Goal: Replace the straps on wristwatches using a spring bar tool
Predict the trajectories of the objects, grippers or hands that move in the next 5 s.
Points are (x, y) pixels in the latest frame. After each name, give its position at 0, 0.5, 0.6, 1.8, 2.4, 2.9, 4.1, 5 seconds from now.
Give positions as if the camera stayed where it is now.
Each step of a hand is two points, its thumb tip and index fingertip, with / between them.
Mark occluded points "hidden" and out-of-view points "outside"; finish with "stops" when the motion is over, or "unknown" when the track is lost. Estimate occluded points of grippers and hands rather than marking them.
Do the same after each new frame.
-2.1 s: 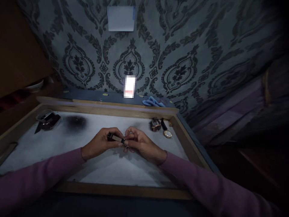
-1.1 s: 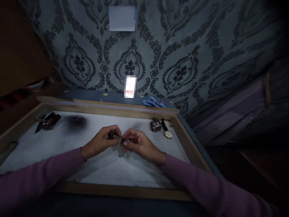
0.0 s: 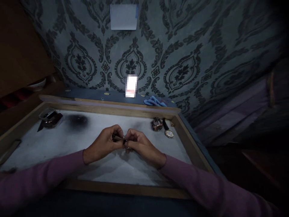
silver watch with black strap: (123, 141) (122, 140) (122, 141) (121, 140) (122, 139) (115, 135) (119, 134) (121, 138)
silver spring bar tool: hidden hidden hidden hidden hidden (128, 135) (127, 131) (133, 145)
left hand: (124, 144)/(122, 139) (123, 142)/(122, 139) (123, 143)/(122, 140) (122, 143)/(122, 140) (122, 140)/(123, 139) (118, 137)/(118, 137) (120, 135)/(120, 127) (123, 138)/(121, 134)
right hand: (124, 144)/(127, 141) (123, 140)/(126, 139) (123, 141)/(126, 140) (124, 141)/(125, 143) (123, 141)/(125, 142) (127, 138)/(123, 136) (129, 136)/(125, 129) (134, 140)/(129, 138)

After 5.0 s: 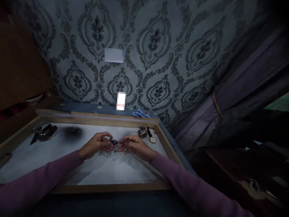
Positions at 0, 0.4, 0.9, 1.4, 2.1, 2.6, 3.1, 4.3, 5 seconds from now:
silver spring bar tool: (122, 143) (119, 170) stops
left hand: (116, 142)/(113, 140) (115, 136)/(111, 138) (112, 138)/(113, 138) (114, 135)/(116, 141) (115, 139)/(115, 147) (116, 141)/(115, 147) (118, 145)/(118, 150) (116, 141)/(115, 148) (116, 142)/(115, 149)
right hand: (123, 143)/(120, 142) (118, 133)/(119, 136) (119, 133)/(118, 135) (118, 137)/(117, 141) (117, 141)/(118, 143) (115, 141)/(114, 137) (114, 142)/(114, 143) (115, 142)/(115, 140) (115, 142)/(117, 141)

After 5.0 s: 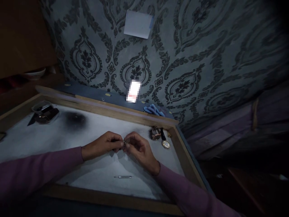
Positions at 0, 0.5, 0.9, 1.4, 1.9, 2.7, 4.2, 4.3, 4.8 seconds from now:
left hand: (125, 144)/(122, 151) (125, 144)/(121, 151) (124, 143)/(120, 150) (121, 145)/(118, 151) (124, 145)/(117, 152) (126, 148)/(121, 155) (120, 151)/(120, 154) stops
right hand: (124, 143)/(125, 142) (127, 143)/(128, 141) (126, 143)/(128, 142) (127, 144)/(121, 143) (124, 145)/(118, 145) (123, 150)/(123, 148) (122, 151)/(120, 147) stops

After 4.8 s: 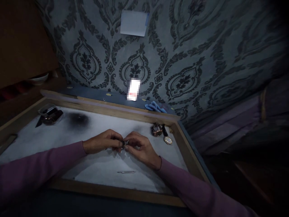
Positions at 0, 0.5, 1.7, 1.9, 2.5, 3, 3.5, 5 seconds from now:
silver watch with black strap: (124, 144) (125, 142) (126, 141) (126, 140) (125, 139) stops
left hand: (123, 146)/(123, 150) (121, 144)/(128, 147) (127, 143)/(124, 147) (126, 141)/(125, 146) (126, 140)/(124, 144) (127, 140)/(124, 144) (124, 141)/(123, 144) (124, 130)/(125, 132)
right hand: (123, 146)/(122, 143) (126, 142)/(125, 139) (127, 139)/(129, 138) (128, 138)/(129, 137) (129, 137)/(131, 136) (130, 137)/(132, 136) (129, 138)/(131, 137) (125, 138)/(125, 138)

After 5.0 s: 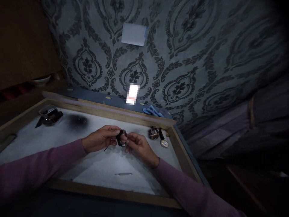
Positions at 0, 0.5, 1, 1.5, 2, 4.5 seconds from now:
silver watch with black strap: (122, 139) (125, 141) (164, 157) (169, 157) (172, 157) hidden
watch with brown strap: (51, 120) (51, 120) hidden hidden hidden (63, 115)
left hand: (123, 132)/(124, 134) (122, 130)/(121, 134) (125, 139)/(122, 140) (123, 139)/(121, 141) (124, 141)/(121, 143) (58, 121)/(69, 121)
right hand: (123, 140)/(123, 140) (128, 143)/(130, 145) (166, 160)/(171, 166) (175, 162)/(175, 157) (175, 165)/(173, 165) (114, 146)/(115, 154)

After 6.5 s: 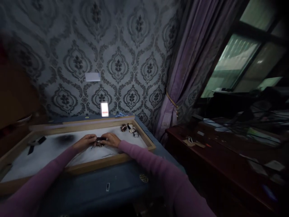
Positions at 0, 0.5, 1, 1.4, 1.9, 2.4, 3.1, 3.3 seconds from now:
left hand: (99, 138)/(96, 142) (97, 138)/(98, 138) (98, 138)/(99, 139) (99, 136)/(98, 139) (98, 132)/(97, 139) (100, 135)/(99, 139) (98, 135)/(100, 134) (101, 133)/(100, 134)
right hand: (100, 142)/(101, 140) (102, 139)/(101, 137) (103, 140)/(101, 138) (102, 140)/(100, 138) (102, 139)/(100, 140) (105, 140)/(99, 134) (103, 136)/(103, 138) (103, 137)/(104, 138)

